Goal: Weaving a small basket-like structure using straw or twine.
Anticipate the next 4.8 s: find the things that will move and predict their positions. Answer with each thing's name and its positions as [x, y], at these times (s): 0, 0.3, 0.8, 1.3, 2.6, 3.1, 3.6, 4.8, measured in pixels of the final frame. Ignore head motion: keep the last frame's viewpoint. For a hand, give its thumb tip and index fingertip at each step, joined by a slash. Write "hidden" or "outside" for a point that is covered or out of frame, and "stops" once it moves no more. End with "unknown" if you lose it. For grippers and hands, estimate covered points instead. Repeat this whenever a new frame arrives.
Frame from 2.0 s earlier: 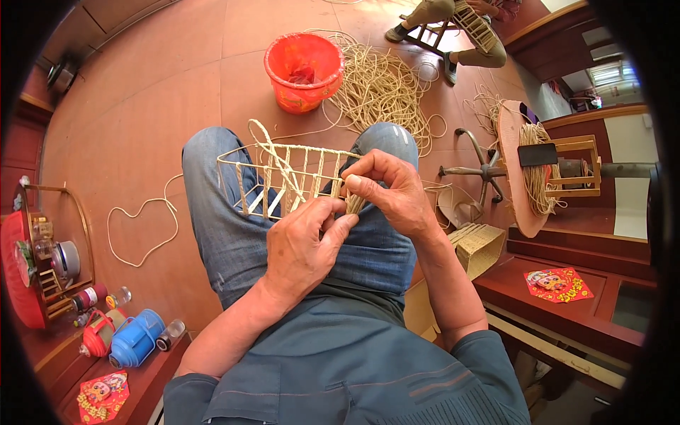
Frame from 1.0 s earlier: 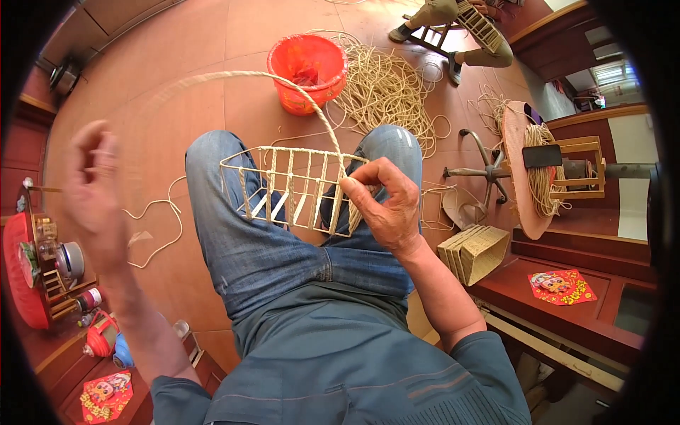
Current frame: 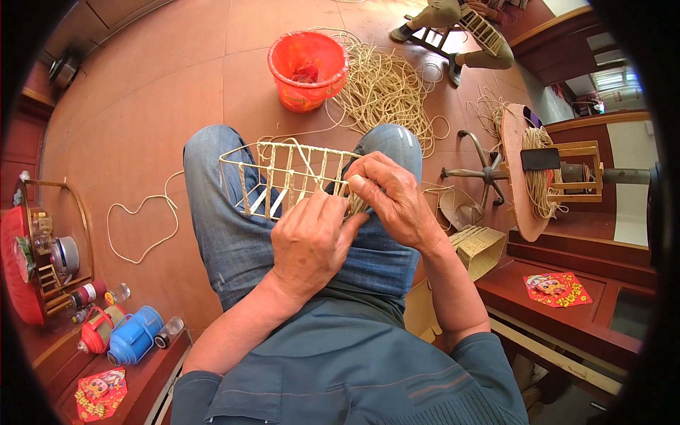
wire basket frame wrapped in twine: [292, 181] [291, 184] [290, 188] [294, 185] [286, 166] [302, 171] [310, 168] [309, 169]
working strand of straw twine: [303, 157] [320, 174] [204, 147] [213, 117] [204, 182] [253, 194] [287, 221] [201, 45]
left hand: [354, 213]/[343, 212] [335, 203]/[330, 214] [165, 145]/[180, 160] [198, 134]/[187, 116] [341, 191]/[335, 187] [347, 241]/[344, 254] [253, 211]/[255, 241] [94, 57]/[98, 51]
right hand: [354, 180]/[355, 182] [353, 183]/[354, 180] [345, 193]/[347, 179] [342, 182]/[349, 182] [346, 163]/[344, 162] [353, 188]/[352, 159] [344, 184]/[352, 161] [346, 170]/[351, 167]

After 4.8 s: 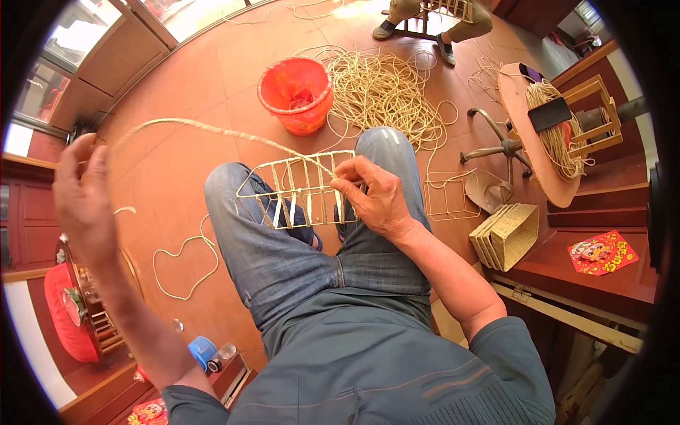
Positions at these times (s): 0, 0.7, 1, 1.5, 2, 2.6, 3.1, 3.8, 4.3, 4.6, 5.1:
working strand of straw twine: [170, 121] [288, 172] [293, 173] [296, 178] [330, 181] [248, 181] [251, 171] stops
left hand: [97, 151]/[99, 144] [328, 230]/[328, 216] [341, 232]/[340, 218] [342, 216]/[338, 210] [301, 219]/[308, 208] [233, 187]/[232, 173] [324, 187]/[322, 181] [331, 231]/[329, 221] [323, 229]/[321, 222] [323, 228]/[320, 224] [335, 232]/[335, 219]
right hand: [336, 183]/[341, 179] [346, 191]/[344, 185] [352, 192]/[345, 186] [354, 192]/[346, 185] [340, 198]/[341, 185] [331, 184]/[342, 186] [334, 182]/[344, 184] stops

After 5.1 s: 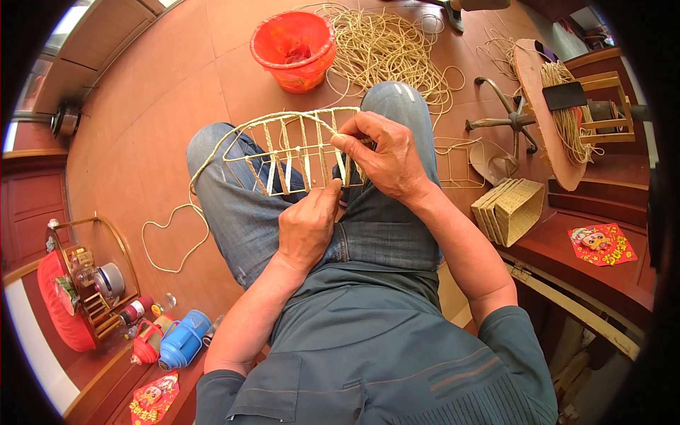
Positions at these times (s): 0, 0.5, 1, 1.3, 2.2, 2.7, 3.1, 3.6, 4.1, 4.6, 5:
working strand of straw twine: [243, 124] [243, 125] [234, 139] [235, 148] [201, 169] [272, 142] [307, 118] [244, 197] [250, 116] [304, 148] [306, 147]
left hand: [337, 197]/[337, 183] [342, 199]/[338, 192] [328, 192]/[328, 179] [340, 183]/[330, 151] [152, 184]/[183, 199] [243, 171]/[278, 172] [343, 188]/[336, 166] [243, 188]/[262, 207] [199, 167]/[231, 173] [333, 187]/[332, 166] [341, 187]/[332, 167]
right hand: [338, 137]/[346, 138] [339, 138]/[347, 137] [342, 142]/[344, 134] [348, 143]/[346, 139] [338, 153]/[342, 134] [337, 146]/[340, 138] [342, 141]/[348, 140] [340, 156]/[340, 135] [335, 144]/[341, 137] stops

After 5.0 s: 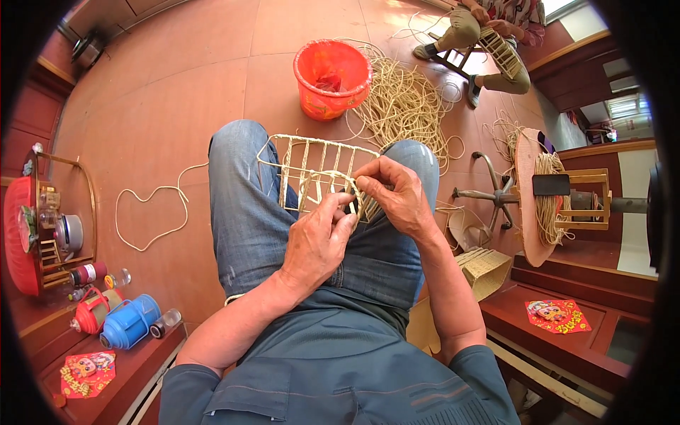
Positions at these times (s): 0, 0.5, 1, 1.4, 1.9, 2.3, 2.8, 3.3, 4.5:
working strand of straw twine: [331, 174] [351, 218] [271, 150] [239, 93] [316, 195] [363, 202] [328, 217] [201, 85] [267, 193]
left hand: [352, 219]/[349, 200] [349, 214]/[348, 223] [230, 144]/[246, 176] [218, 125]/[252, 143] [308, 190]/[338, 202] [363, 217]/[364, 222] [306, 187]/[314, 209] [191, 104]/[185, 92] [343, 201]/[335, 200]

